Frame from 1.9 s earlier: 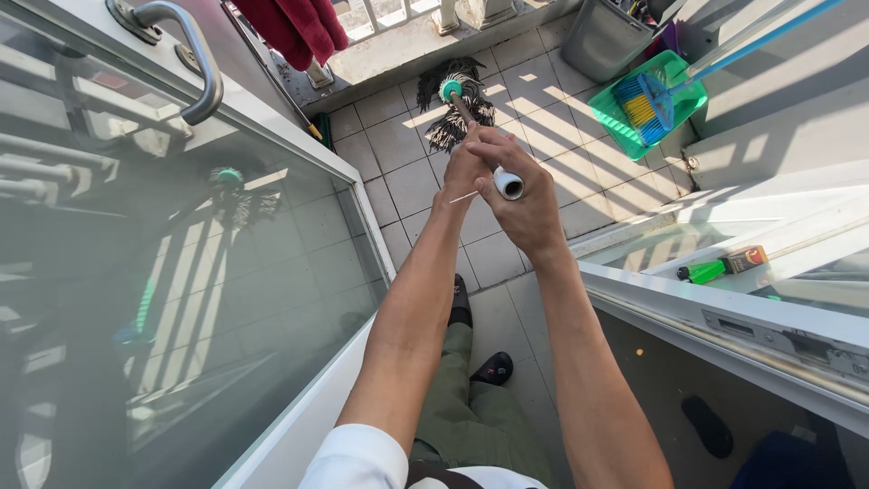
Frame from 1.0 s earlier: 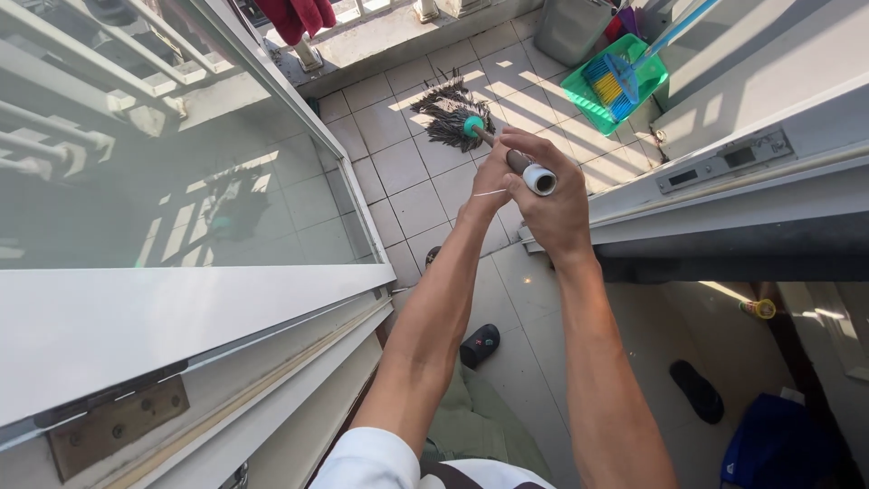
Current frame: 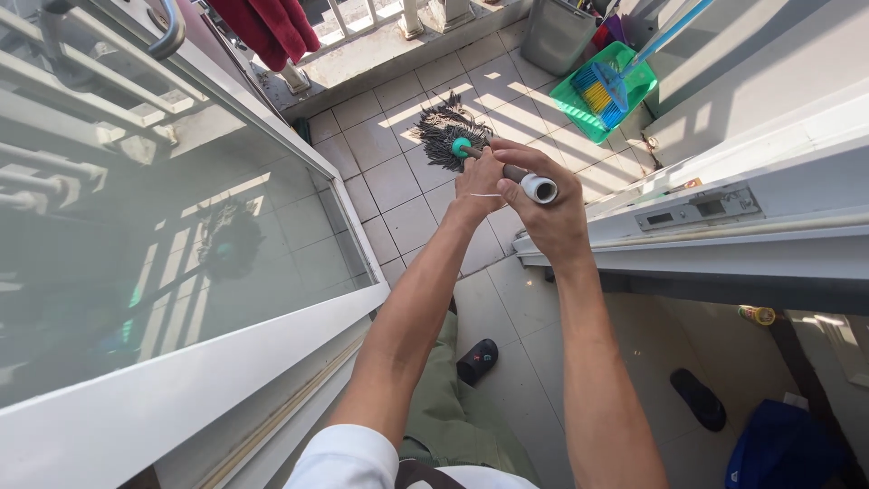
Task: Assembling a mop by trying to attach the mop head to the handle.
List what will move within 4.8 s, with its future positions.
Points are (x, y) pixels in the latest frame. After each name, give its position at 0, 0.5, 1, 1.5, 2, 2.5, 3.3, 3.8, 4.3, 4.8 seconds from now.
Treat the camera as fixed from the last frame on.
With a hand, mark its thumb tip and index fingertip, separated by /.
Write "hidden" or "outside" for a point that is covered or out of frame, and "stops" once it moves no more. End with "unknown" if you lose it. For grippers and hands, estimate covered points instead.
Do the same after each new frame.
string mop with green collar and brown handle: (468, 151) (466, 91) (465, 39) outside outside (459, 34) (418, 107) (391, 141) (368, 159) (406, 125)
left hand: (519, 189)/(504, 157) (512, 142)/(496, 129) (512, 87)/(501, 95) (493, 65)/(487, 45) (515, 58)/(511, 35) (549, 67)/(533, 65) (516, 88)/(491, 100) (489, 113)/(468, 129) (444, 157)/(421, 117) (491, 106)/(457, 61)
right hand: (494, 186)/(495, 155) (477, 138)/(467, 108) (471, 101)/(461, 74) (458, 64)/(454, 40) (498, 10)/(501, 7) (563, 25)/(581, 2) (532, 35)/outside (495, 61)/(507, 20) (454, 96)/(499, 29) (489, 51)/outside

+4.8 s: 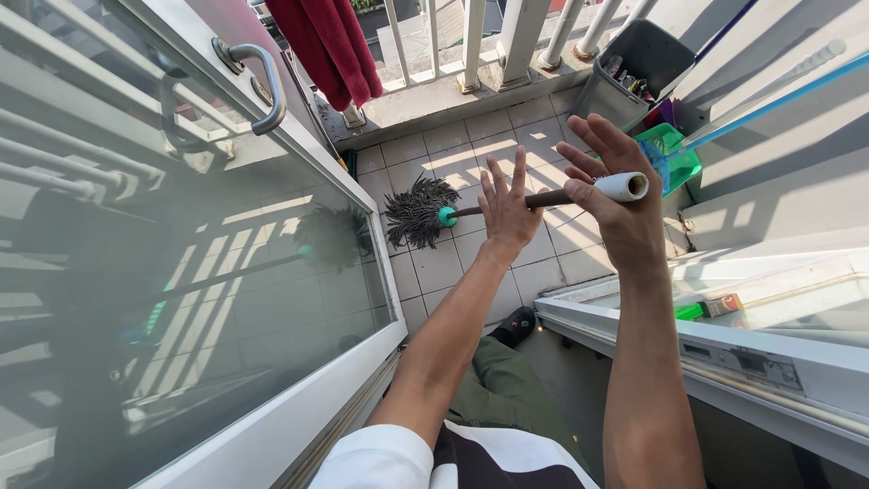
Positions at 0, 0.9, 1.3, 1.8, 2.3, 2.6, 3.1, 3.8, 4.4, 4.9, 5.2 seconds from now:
string mop with green collar and brown handle: (467, 212) (583, 184) (573, 204) (529, 230) (460, 284) (438, 303) (426, 312) (495, 292) (564, 270) (580, 265) (578, 263)
left hand: (548, 193)/(522, 149) (634, 208)/(636, 156) (639, 218)/(650, 188) (603, 242)/(609, 217) (532, 277)/(539, 258) (510, 288)/(516, 269) (497, 290)/(495, 282) (564, 269)/(578, 266) (631, 272)/(637, 233) (658, 291)/(651, 237) (640, 280)/(653, 254)
right hand: (570, 185)/(593, 118) (645, 179)/(662, 129) (684, 178)/(712, 134) (665, 225)/(703, 178) (577, 285)/(600, 230) (544, 302)/(566, 243) (520, 312)/(531, 260) (615, 290)/(637, 233) (652, 292)/(674, 228) (643, 293)/(651, 237) (651, 289)/(683, 235)

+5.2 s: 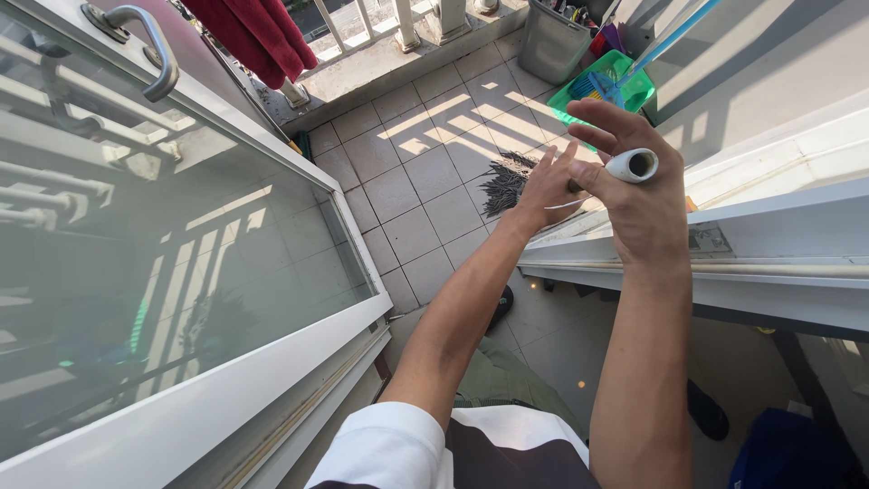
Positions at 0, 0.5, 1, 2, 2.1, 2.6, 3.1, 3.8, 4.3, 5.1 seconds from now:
string mop with green collar and brown handle: (519, 183) (477, 238) (420, 298) (384, 343) (391, 347) (463, 334) (523, 323) (481, 319) (415, 314) (346, 328)
left hand: (591, 194)/(598, 166) (548, 219)/(570, 196) (495, 261)/(502, 255) (465, 299)/(469, 297) (478, 297)/(486, 292) (551, 281)/(555, 274) (605, 278)/(613, 243) (555, 286)/(569, 261) (486, 287)/(500, 271) (422, 303)/(419, 287)
right hand: (570, 174)/(587, 110) (554, 212)/(586, 147) (489, 279)/(513, 213) (463, 326)/(479, 266) (480, 320)/(500, 263) (566, 308)/(591, 263) (624, 310)/(650, 270) (616, 290)/(664, 260) (526, 315)/(557, 283) (393, 404)/(394, 382)

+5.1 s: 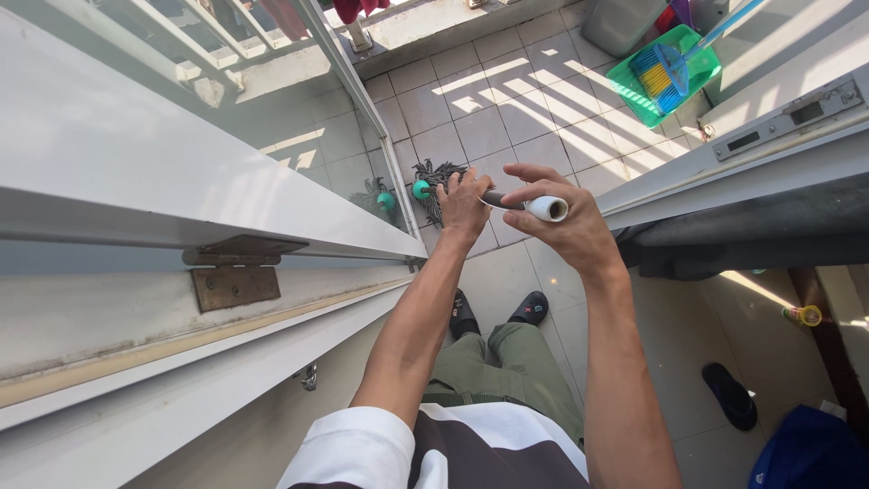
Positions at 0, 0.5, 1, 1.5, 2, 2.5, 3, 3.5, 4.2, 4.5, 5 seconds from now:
string mop with green collar and brown handle: (434, 190) (444, 200) (467, 216) (460, 196) (427, 115) (410, 70) (419, 98) (439, 151) (482, 200) (479, 192) (464, 160)
left hand: (489, 202)/(490, 185) (514, 191)/(509, 173) (525, 229)/(516, 210) (503, 212)/(508, 193) (473, 138)/(474, 123) (460, 102)/(460, 86) (484, 131)/(469, 117) (511, 191)/(496, 161) (544, 213)/(523, 201) (524, 208)/(510, 197) (505, 173)/(490, 165)
right hand: (504, 221)/(506, 203) (503, 226)/(502, 207) (525, 276)/(510, 270) (522, 257)/(508, 247) (476, 163)/(463, 144) (454, 116)/(447, 94) (473, 157)/(469, 141) (502, 213)/(497, 199) (539, 258)/(533, 240) (522, 261)/(511, 237) (500, 212)/(485, 195)

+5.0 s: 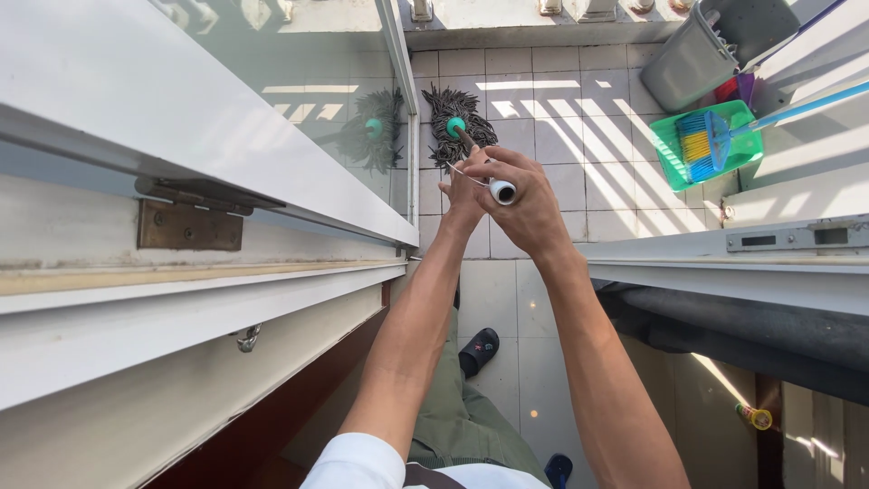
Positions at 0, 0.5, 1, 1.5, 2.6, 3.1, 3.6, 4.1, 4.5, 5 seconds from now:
string mop with green collar and brown handle: (464, 137) (465, 71) (464, 2) outside (473, 38) (503, 100) (541, 149) (552, 145) (554, 120) (563, 58)
left hand: (502, 168)/(492, 157) (493, 109)/(489, 108) (493, 52)/(491, 55) (507, 35)/(502, 34) (519, 95)/(507, 75) (544, 144)/(543, 121) (601, 169)/(591, 156) (587, 179)/(573, 156) (585, 158)/(597, 132) (571, 121)/(576, 97)
right hand: (477, 194)/(468, 172) (473, 127)/(465, 109) (465, 65)/(466, 47) (476, 30)/(478, 17) (497, 80)/(501, 66) (534, 127)/(537, 113) (590, 156)/(594, 141) (579, 159)/(580, 146) (607, 137)/(617, 112) (566, 113)/(576, 96)

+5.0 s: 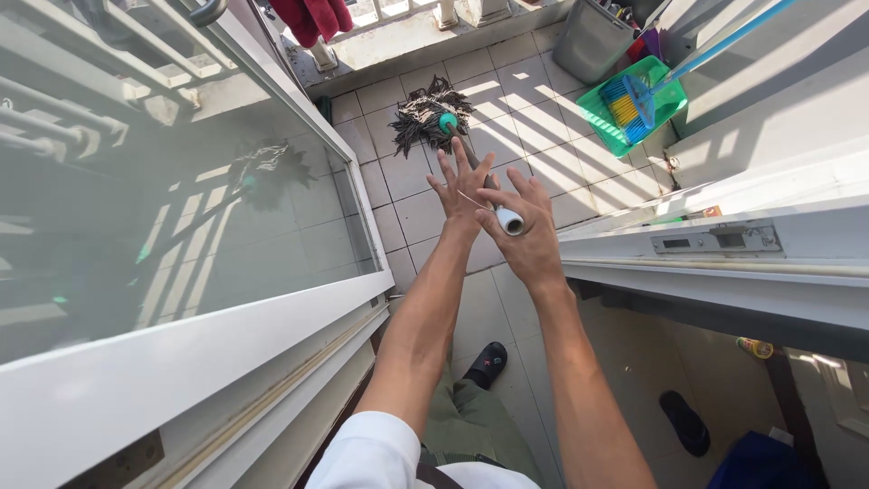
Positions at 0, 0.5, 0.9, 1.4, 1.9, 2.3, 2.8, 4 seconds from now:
string mop with green collar and brown handle: (459, 140) (440, 81) (438, 64) (439, 89) (472, 158) (505, 236) (510, 282) (502, 113)
left hand: (493, 178)/(491, 154) (474, 130)/(472, 117) (475, 111)/(465, 95) (485, 128)/(468, 107) (519, 200)/(502, 159) (554, 261)/(552, 231) (556, 293)/(546, 274) (517, 163)/(510, 142)
right hand: (474, 217)/(478, 195) (444, 150)/(450, 130) (434, 126)/(439, 112) (441, 160)/(442, 134) (475, 223)/(478, 195) (520, 297)/(527, 269) (530, 360)/(535, 336) (490, 178)/(488, 157)

